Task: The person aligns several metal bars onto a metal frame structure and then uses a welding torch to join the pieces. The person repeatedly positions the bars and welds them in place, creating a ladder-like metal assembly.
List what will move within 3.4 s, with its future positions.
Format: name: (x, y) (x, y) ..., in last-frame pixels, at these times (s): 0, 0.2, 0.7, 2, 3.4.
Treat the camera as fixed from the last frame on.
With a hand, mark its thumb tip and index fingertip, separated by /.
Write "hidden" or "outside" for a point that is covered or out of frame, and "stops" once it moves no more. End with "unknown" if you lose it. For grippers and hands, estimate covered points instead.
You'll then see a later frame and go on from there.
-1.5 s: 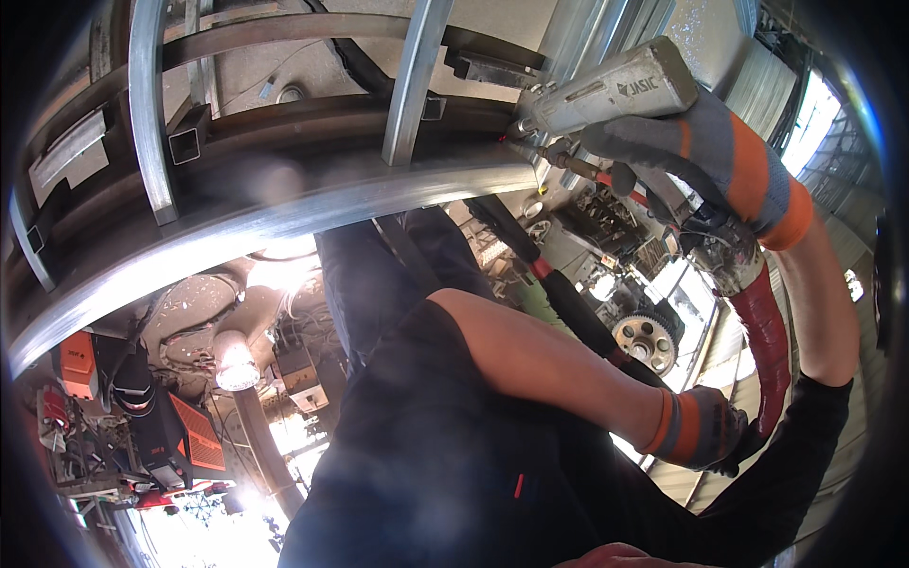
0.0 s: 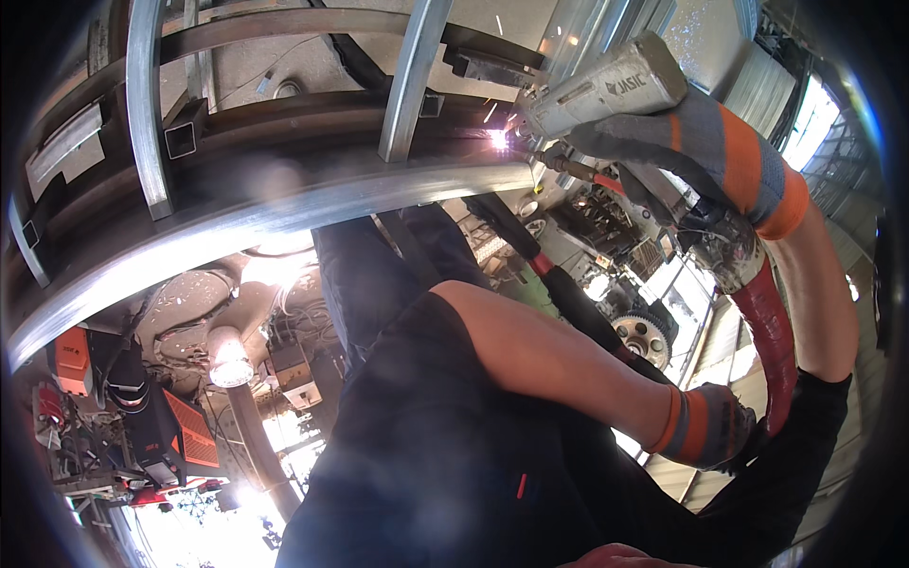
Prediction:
JASIC welding torch with hose: (615, 88) (619, 88) (627, 92) (652, 111) (669, 126)
left hand: (719, 440)/(721, 425) (720, 438)/(722, 426) (721, 442)/(738, 425) (724, 451)/(737, 432) (717, 465)/(722, 439)
right hand: (618, 135)/(584, 117) (615, 137)/(587, 117) (627, 138)/(596, 129) (651, 163)/(619, 143) (673, 197)/(641, 170)

